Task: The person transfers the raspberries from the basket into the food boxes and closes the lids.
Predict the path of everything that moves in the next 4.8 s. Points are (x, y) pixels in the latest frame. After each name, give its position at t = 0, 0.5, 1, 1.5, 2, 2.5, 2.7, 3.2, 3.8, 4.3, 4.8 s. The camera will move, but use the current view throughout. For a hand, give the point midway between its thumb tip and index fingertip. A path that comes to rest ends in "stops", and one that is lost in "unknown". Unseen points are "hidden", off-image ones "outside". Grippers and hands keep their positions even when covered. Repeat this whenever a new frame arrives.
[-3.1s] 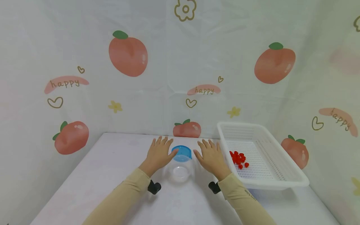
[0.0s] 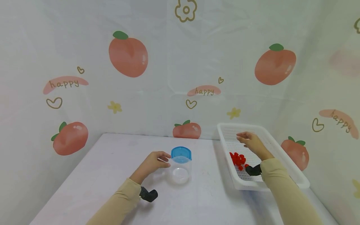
right hand: (237, 137) (240, 145) (241, 149) (240, 151) (240, 155) (241, 160) (242, 162) (243, 164) (243, 164) (244, 165) (243, 168)

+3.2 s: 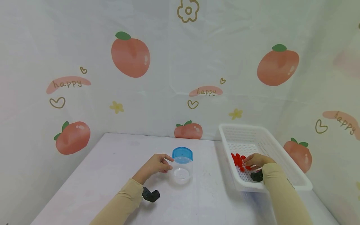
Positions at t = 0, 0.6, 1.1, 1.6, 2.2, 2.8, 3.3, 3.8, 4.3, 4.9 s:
red raspberry: (249, 167) (249, 167) (249, 168) (248, 168) (247, 168) (246, 167) (244, 159) (240, 146) (223, 140) (201, 152)
right hand: (244, 165) (245, 165) (246, 166) (245, 169) (246, 170) (246, 168) (244, 163) (237, 148) (222, 143) (199, 155)

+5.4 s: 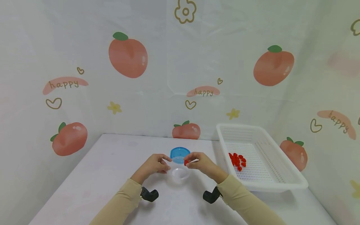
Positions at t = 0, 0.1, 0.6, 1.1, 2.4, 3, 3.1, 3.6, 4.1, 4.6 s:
red raspberry: (186, 162) (186, 163) (185, 164) (184, 165) (181, 176) stops
right hand: (184, 164) (183, 165) (183, 166) (182, 166) (182, 167) (182, 165) (182, 164) (188, 154) (209, 131) (237, 124)

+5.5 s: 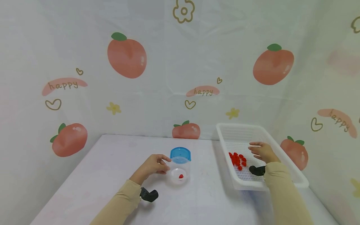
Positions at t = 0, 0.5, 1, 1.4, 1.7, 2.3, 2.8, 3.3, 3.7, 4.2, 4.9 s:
red raspberry: (244, 164) (244, 164) (244, 164) (244, 164) (244, 164) (244, 161) (241, 148) (237, 140) (230, 136) (216, 140) (195, 156)
right hand: (249, 147) (245, 161) (246, 164) (245, 167) (245, 168) (244, 164) (241, 151) (236, 143) (228, 139) (214, 143) (193, 158)

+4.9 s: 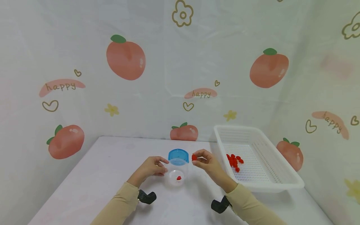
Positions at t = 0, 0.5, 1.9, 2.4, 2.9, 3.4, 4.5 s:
red raspberry: (194, 157) (189, 165) (178, 172) stops
right hand: (191, 160) (186, 167) (184, 168) (183, 167) (183, 166) (186, 160) (213, 132)

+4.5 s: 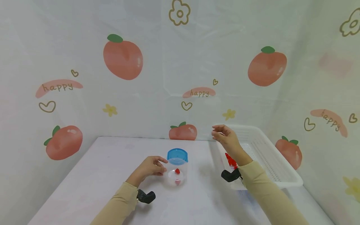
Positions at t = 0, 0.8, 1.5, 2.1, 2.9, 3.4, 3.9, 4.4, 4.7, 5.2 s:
red raspberry: (236, 168) (236, 168) (236, 168) (236, 168) (236, 169) (235, 170) (234, 158) (232, 148) (234, 140) (233, 130)
right hand: (211, 131) (237, 133) (235, 152) (235, 164) (237, 172) (237, 173) (232, 163) (232, 151) (233, 142) (232, 132)

